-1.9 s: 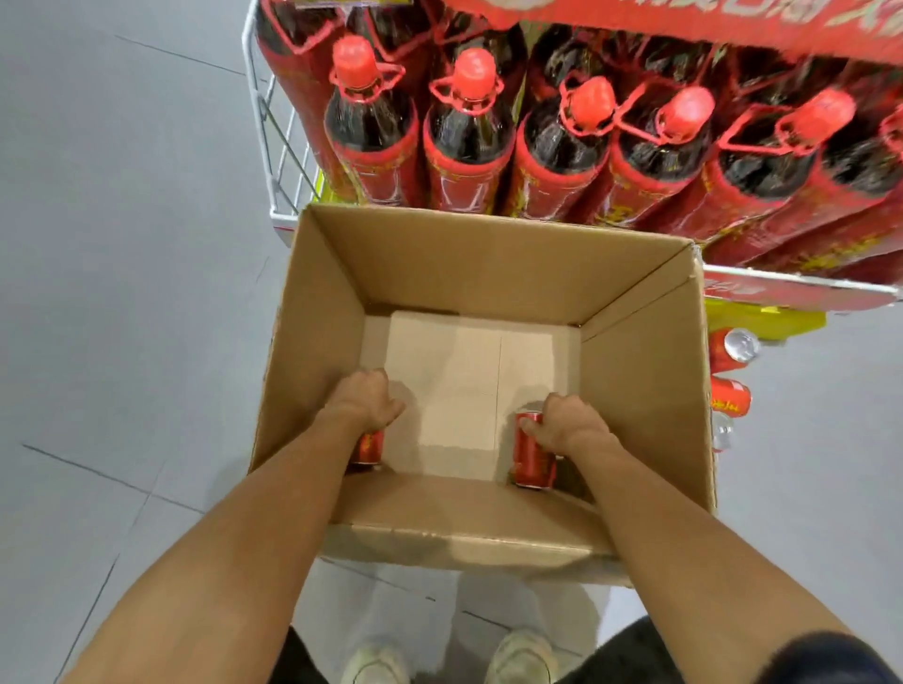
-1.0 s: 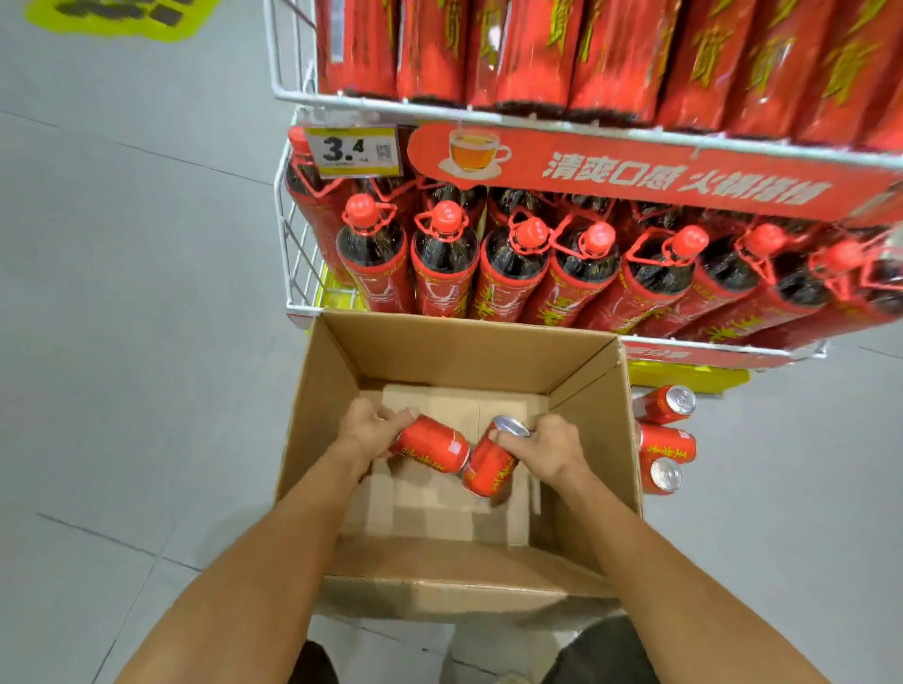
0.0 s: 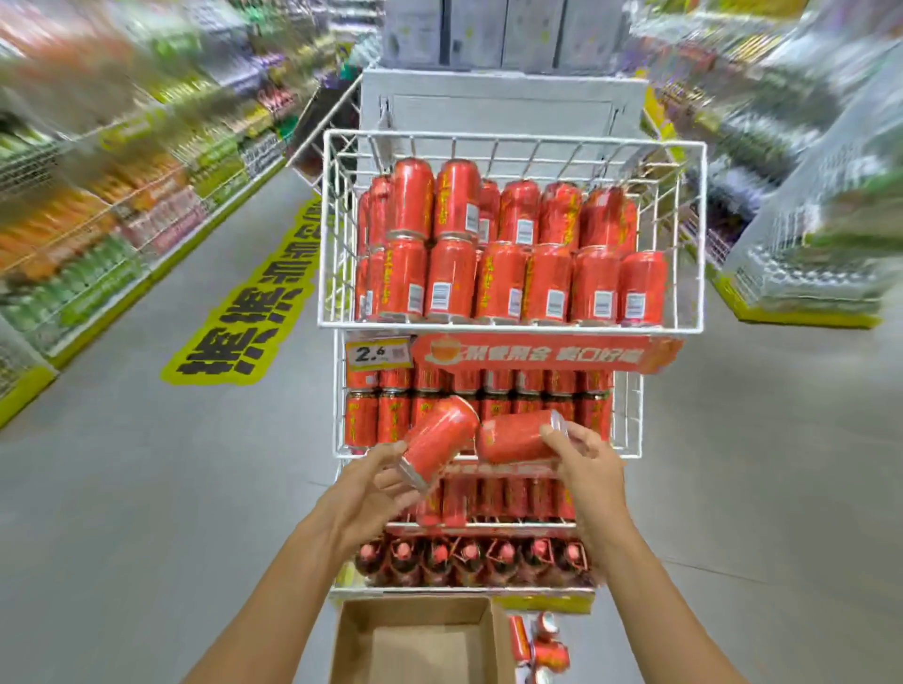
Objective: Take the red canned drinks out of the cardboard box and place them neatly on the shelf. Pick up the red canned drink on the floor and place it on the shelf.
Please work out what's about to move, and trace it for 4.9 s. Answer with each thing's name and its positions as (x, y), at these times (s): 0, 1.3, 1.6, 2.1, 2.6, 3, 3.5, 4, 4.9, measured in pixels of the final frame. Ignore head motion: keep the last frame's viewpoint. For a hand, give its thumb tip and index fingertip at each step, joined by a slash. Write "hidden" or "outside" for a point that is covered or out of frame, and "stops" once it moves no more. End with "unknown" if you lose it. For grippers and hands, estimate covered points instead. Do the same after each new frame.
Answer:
red drink can: (439, 440) (512, 183) (512, 195) (508, 200) (507, 200) (507, 199) (503, 205) stops
red drink can: (519, 436) (555, 193) (550, 207) stops
left hand: (414, 452)/(416, 453) (535, 206)/(510, 199) (532, 221)/(502, 216) (535, 213)/(503, 212) (532, 216)/(505, 218) (531, 205)/(504, 207) (563, 289)/(540, 245) (653, 462)/(618, 408) outside/(571, 668)
right hand: (544, 427)/(548, 427) (545, 211)/(572, 204) (537, 225)/(571, 216) (538, 224)/(569, 225) (537, 227)/(562, 238) (540, 224)/(569, 238) (578, 266)/(590, 221) (663, 447)/(672, 394) (617, 656)/(619, 632)

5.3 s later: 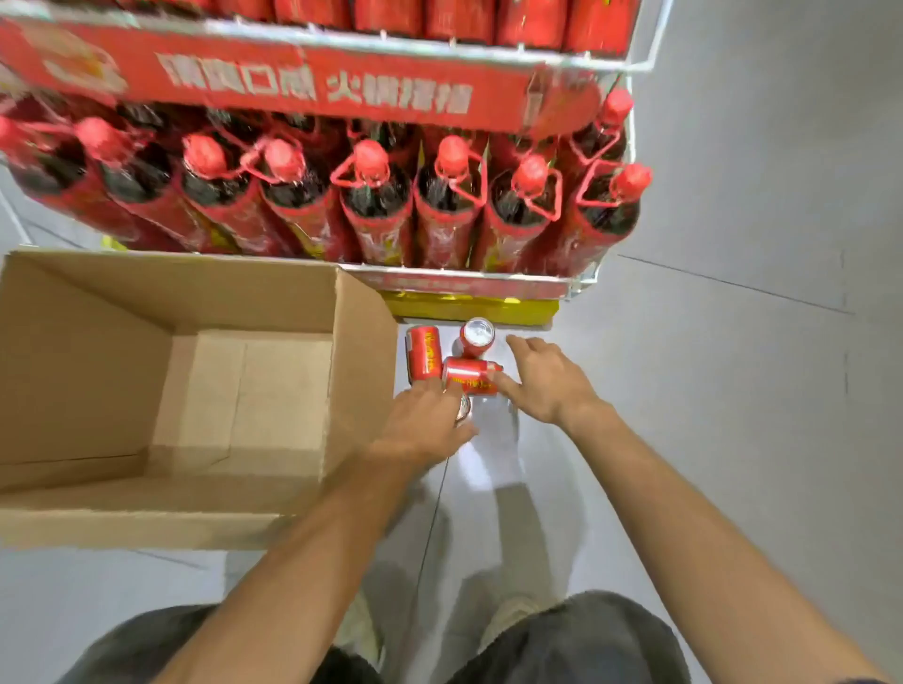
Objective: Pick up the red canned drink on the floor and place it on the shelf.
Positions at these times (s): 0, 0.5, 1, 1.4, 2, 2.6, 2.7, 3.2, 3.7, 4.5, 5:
red drink can: (460, 408) (455, 404) (461, 361) hidden hidden hidden hidden hidden hidden hidden hidden
red drink can: (474, 338) (474, 334) (529, 290) hidden hidden hidden hidden hidden hidden hidden hidden
left hand: (476, 422)/(456, 400) (466, 415)/(451, 387) (498, 375)/(460, 337) unknown
right hand: (491, 371)/(512, 344) (461, 348)/(483, 329) (524, 295)/(543, 270) unknown

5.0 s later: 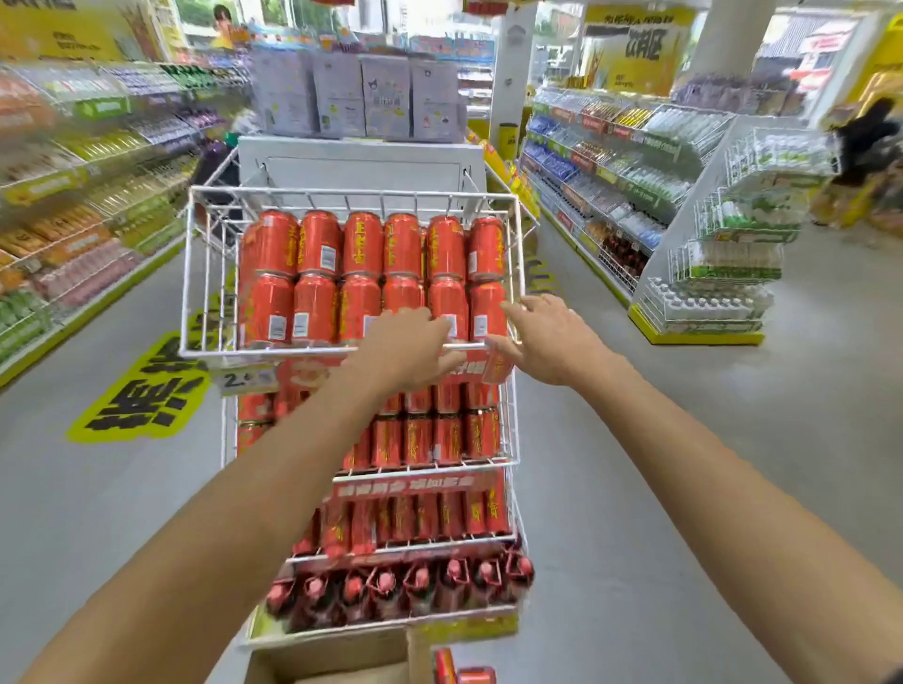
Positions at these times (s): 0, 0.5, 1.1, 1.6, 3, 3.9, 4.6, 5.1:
red drink can: (444, 666) (444, 666) (444, 666) (450, 674) (472, 625) (450, 323) (434, 310) (432, 311)
red drink can: (477, 676) (477, 676) (477, 676) outside (513, 633) (524, 321) (487, 288) (486, 288)
left hand: (466, 352)/(439, 332) (474, 475)/(447, 463) (490, 682)/(471, 683) (465, 664)/(451, 670) (481, 632)/(461, 613) (473, 309)/(443, 281) (459, 292)/(428, 280) (457, 288)/(422, 277)
right hand: (488, 338)/(505, 308) (488, 460)/(500, 443) (499, 673)/(507, 660) outside/(488, 672) (506, 656)/(519, 613) (496, 335)/(519, 295) (458, 299)/(478, 284) (458, 293)/(484, 288)

